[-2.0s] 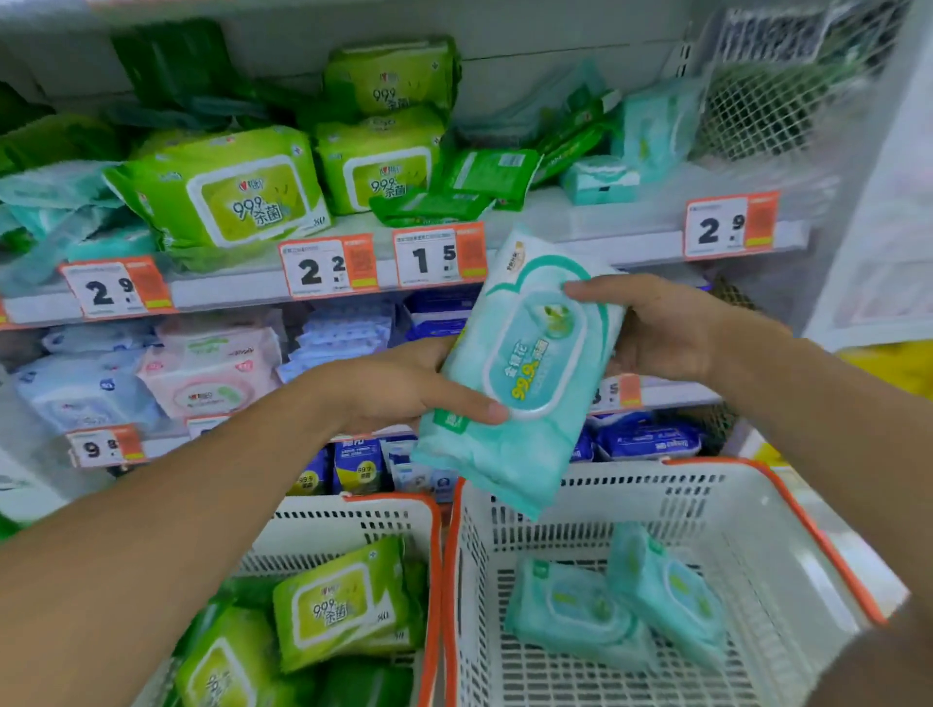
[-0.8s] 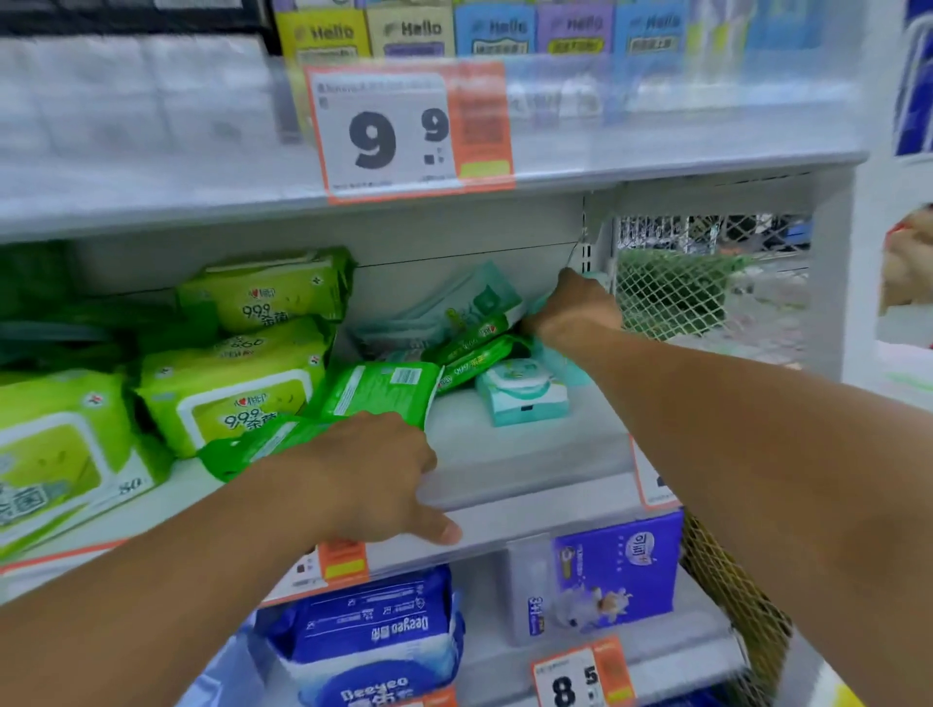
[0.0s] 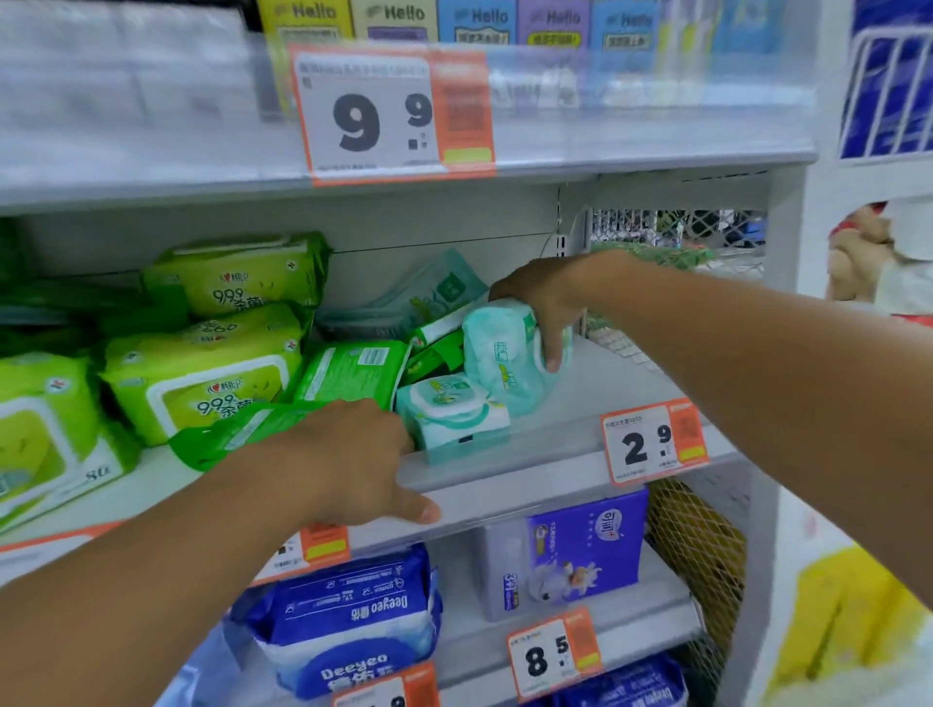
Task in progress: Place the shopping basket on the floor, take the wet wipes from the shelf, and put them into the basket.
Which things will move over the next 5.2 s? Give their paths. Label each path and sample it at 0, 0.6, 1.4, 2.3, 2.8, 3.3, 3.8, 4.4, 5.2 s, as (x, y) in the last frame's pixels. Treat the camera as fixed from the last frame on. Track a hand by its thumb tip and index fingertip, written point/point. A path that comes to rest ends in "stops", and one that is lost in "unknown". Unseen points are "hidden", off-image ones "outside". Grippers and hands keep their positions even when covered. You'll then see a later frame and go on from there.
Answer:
large teal wet wipes pack: (510, 354) (542, 322) outside hidden hidden hidden hidden hidden hidden
flat green wipes sachet: (442, 327) (442, 327) (442, 327) (442, 327) (450, 317) (457, 310) outside outside hidden
flat green wipes sachet: (437, 357) (437, 357) (437, 357) (437, 357) (452, 344) (464, 334) hidden hidden hidden
left hand: (446, 514)/(384, 475) (434, 507)/(399, 435) outside (357, 547)/(335, 487) (362, 545)/(355, 459) (364, 544)/(353, 461) outside outside (112, 673)/(125, 480)
right hand: (547, 381)/(500, 316) (584, 360)/(517, 272) outside (405, 399)/(447, 361) (414, 355)/(457, 310) (459, 337)/(475, 323) outside outside (227, 499)/(247, 428)

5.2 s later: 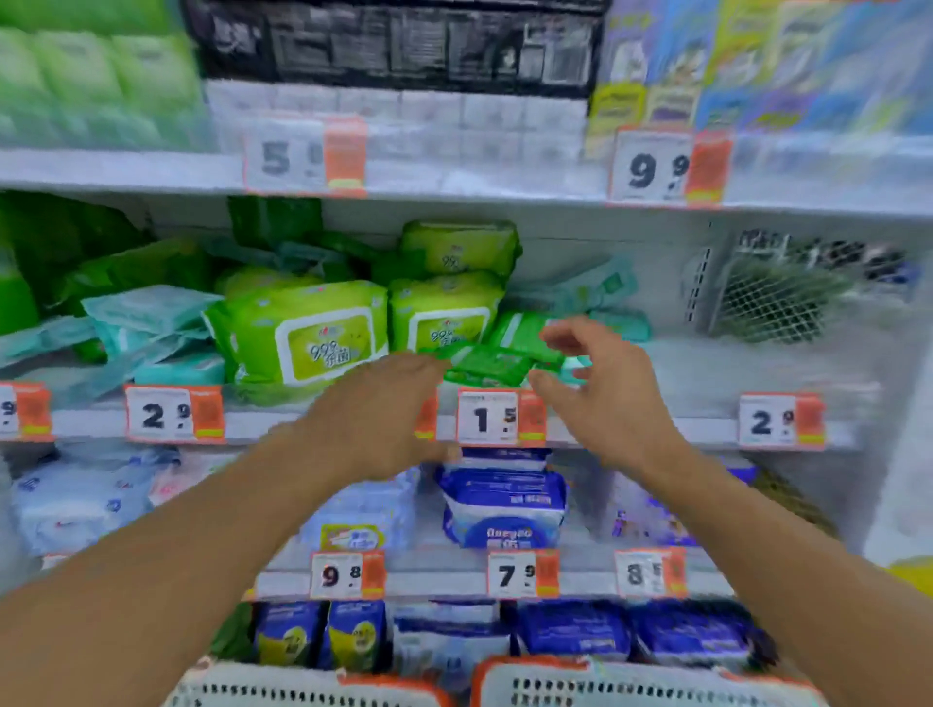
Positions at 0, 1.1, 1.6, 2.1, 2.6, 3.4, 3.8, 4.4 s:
small teal wipes pack with white lid: (574, 370) (574, 370) (580, 335) hidden hidden hidden hidden hidden
flat green wipes sachet: (525, 335) (449, 353) (426, 428) (381, 626) hidden hidden hidden hidden
flat green wipes sachet: (484, 364) (484, 364) (484, 364) (484, 364) (484, 364) (492, 318) (490, 526) hidden
left hand: (459, 452)/(451, 360) (509, 313)/(498, 326) (434, 354)/(440, 353) (388, 550)/(413, 552) (376, 530)/(362, 476) (443, 400)/(404, 393) (442, 452)/(442, 415) (274, 360)/(249, 354)
right hand: (524, 378)/(533, 342) (502, 381)/(489, 348) (578, 403)/(557, 279) unknown

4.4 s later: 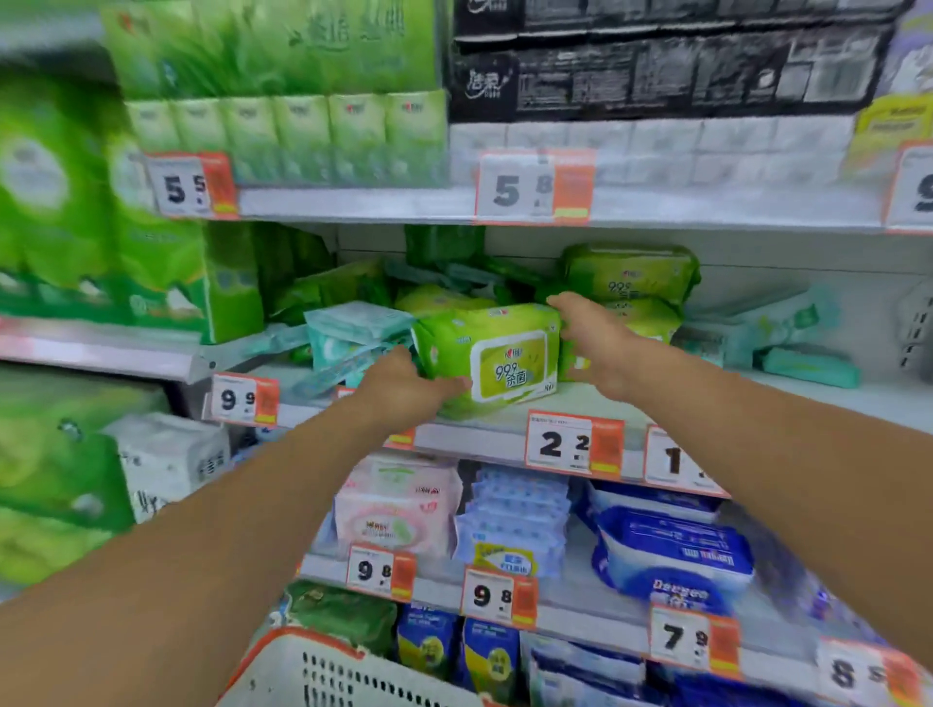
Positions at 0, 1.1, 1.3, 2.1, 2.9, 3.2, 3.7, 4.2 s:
large lime-green wet wipes pack: (488, 357) (449, 581) (402, 606) hidden hidden outside stops
large lime-green wet wipes pack: (634, 328) (634, 328) (634, 328) (598, 342) (632, 381) (530, 705) hidden hidden
left hand: (472, 378)/(449, 369) (345, 546)/(371, 537) (308, 557)/(328, 561) (543, 460)/(533, 414) (586, 464)/(483, 305) outside/(451, 596) (545, 481)/(519, 392) (552, 475)/(557, 394)
right hand: (544, 299)/(540, 314) (541, 571)/(530, 490) (486, 613)/(489, 517) (629, 378)/(617, 301) (661, 496)/(665, 396) outside/(550, 658) (589, 444)/(584, 408) (635, 265)/(662, 256)

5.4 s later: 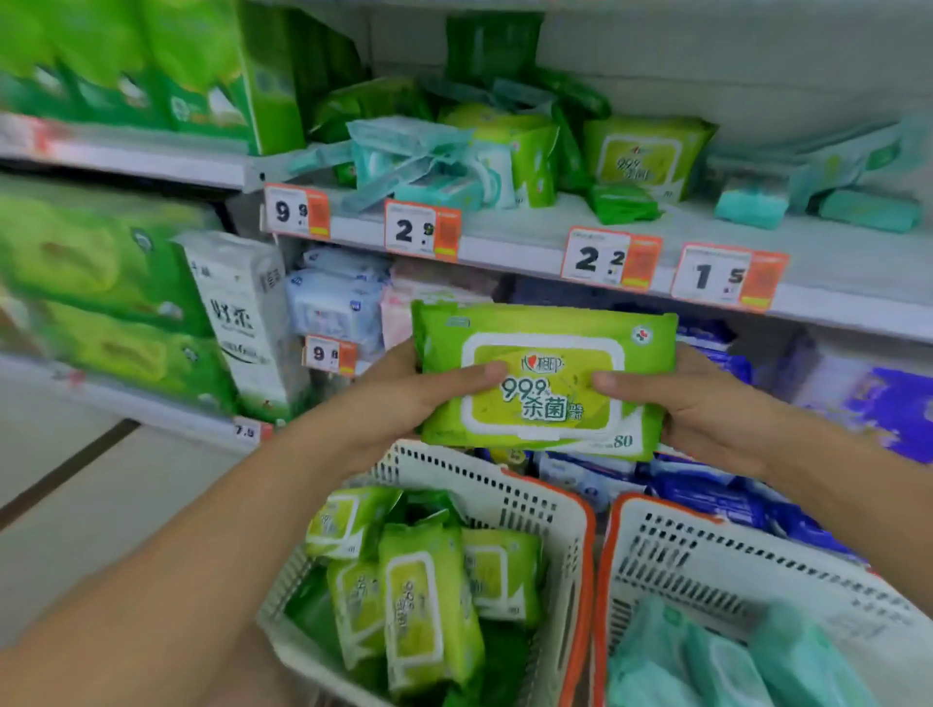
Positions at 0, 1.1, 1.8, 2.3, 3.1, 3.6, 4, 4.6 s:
large lime-green wet wipes pack: (646, 156) (646, 156) (618, 155) (747, 128) (392, 464) stops
flat green wipes sachet: (624, 203) (624, 203) (624, 203) (624, 203) (595, 204) (550, 152) (535, 196) (535, 195)
flat green wipes sachet: (570, 153) (570, 153) (570, 153) (570, 153) (570, 153) (570, 153) (570, 153) (638, 158)
flat green wipes sachet: (570, 92) (570, 92) (570, 92) (570, 92) (570, 92) (602, 126) (628, 155) (672, 203)
left hand: (500, 375)/(499, 353) (618, 260)/(580, 228) (608, 259)/(592, 222) (655, 175)/(587, 209) (428, 329)/(397, 316) (550, 161)/(530, 163) (536, 183)/(493, 194) (542, 172)/(501, 185)
right hand: (612, 401)/(564, 363) (689, 179)/(706, 161) (622, 163)/(644, 125) (790, 130)/(780, 128) (580, 215)/(625, 220) (657, 75)/(627, 150) (552, 187)/(592, 162) (614, 191)/(638, 191)

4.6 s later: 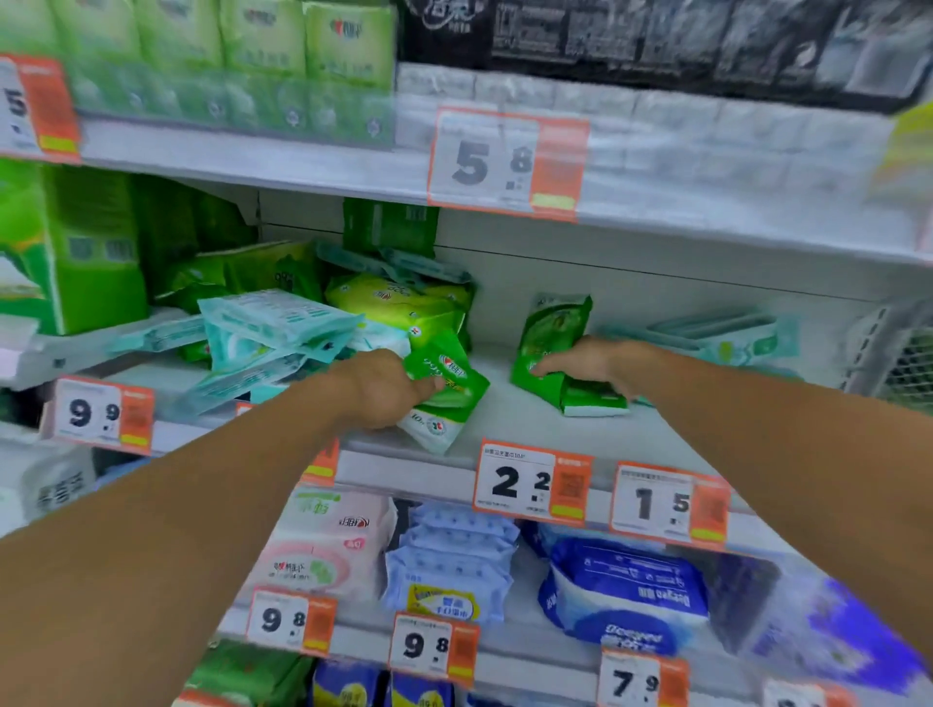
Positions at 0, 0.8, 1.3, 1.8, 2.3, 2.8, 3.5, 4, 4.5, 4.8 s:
flat green wipes sachet: (440, 391) (336, 468) (306, 508) (308, 525) (392, 684) (174, 641) outside hidden hidden hidden
flat green wipes sachet: (551, 346) (513, 378) (489, 362) (438, 406) (516, 671) outside hidden hidden hidden hidden
flat green wipes sachet: (593, 395) (556, 432) (506, 425) (425, 506) outside outside outside hidden hidden hidden
large lime-green wet wipes pack: (401, 311) (401, 311) (401, 311) (401, 311) (401, 311) (401, 311) (401, 311) (401, 311) (394, 329) (402, 328)
left hand: (446, 371)/(399, 377) (329, 454)/(324, 463) (284, 509)/(289, 508) (284, 515)/(275, 453) outside/(394, 572) outside/(229, 674) outside (380, 555)/(371, 458) (398, 451)/(389, 431) (400, 454)/(390, 428)
right hand: (529, 376)/(553, 370) (507, 401)/(533, 403) (472, 405)/(514, 396) (506, 424)/(482, 411) (529, 662)/(528, 631) outside outside (464, 628)/(452, 610) (355, 353)/(404, 302) (413, 384)/(409, 318)

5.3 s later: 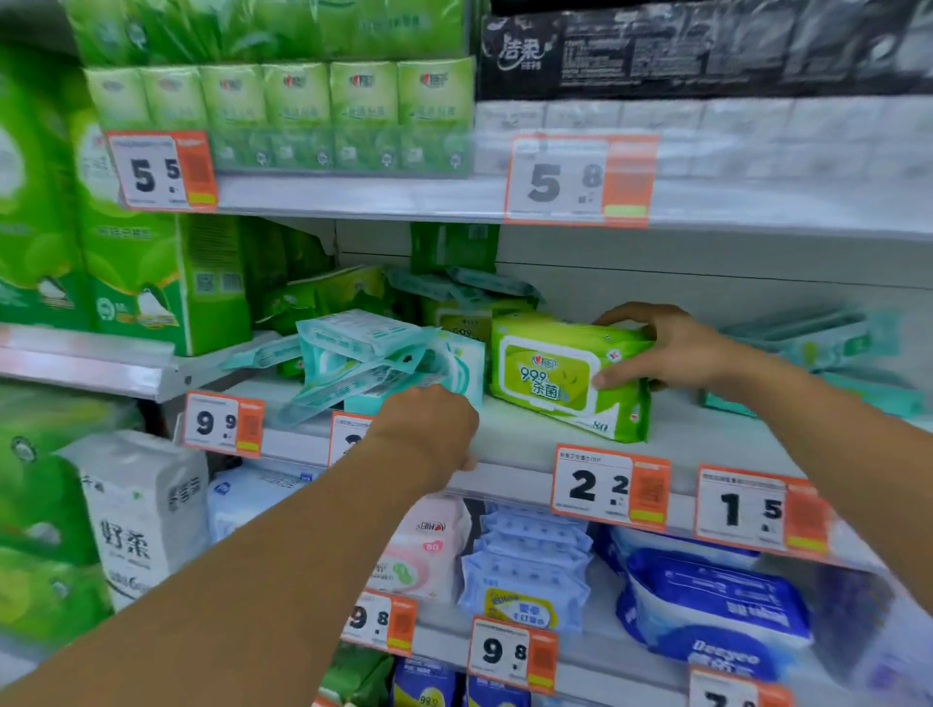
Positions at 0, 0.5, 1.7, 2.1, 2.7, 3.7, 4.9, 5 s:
large lime-green wet wipes pack: (569, 376) (589, 370) outside outside stops
small teal wipes pack with white lid: (744, 389) (744, 389) (744, 389) (744, 389) (744, 389) (677, 435) (557, 622) (546, 646)
pair of flat teal wipes sachets: (824, 337) (824, 337) (824, 337) (824, 337) (796, 343) (847, 419) outside outside
flat teal wipes sachet: hidden hidden hidden hidden hidden (906, 462) (865, 485) (865, 485)
left hand: (475, 451)/(460, 428) (474, 458)/(466, 440) outside (581, 624)/(559, 543) (720, 508)/(650, 427) (769, 454)/(641, 431) (554, 621)/(600, 670) (542, 630)/outside
right hand: (591, 382)/(587, 327) (596, 386)/(612, 369) outside (673, 641)/(676, 617) (758, 383)/(797, 299) (769, 415)/(748, 381) outside/(787, 706) outside

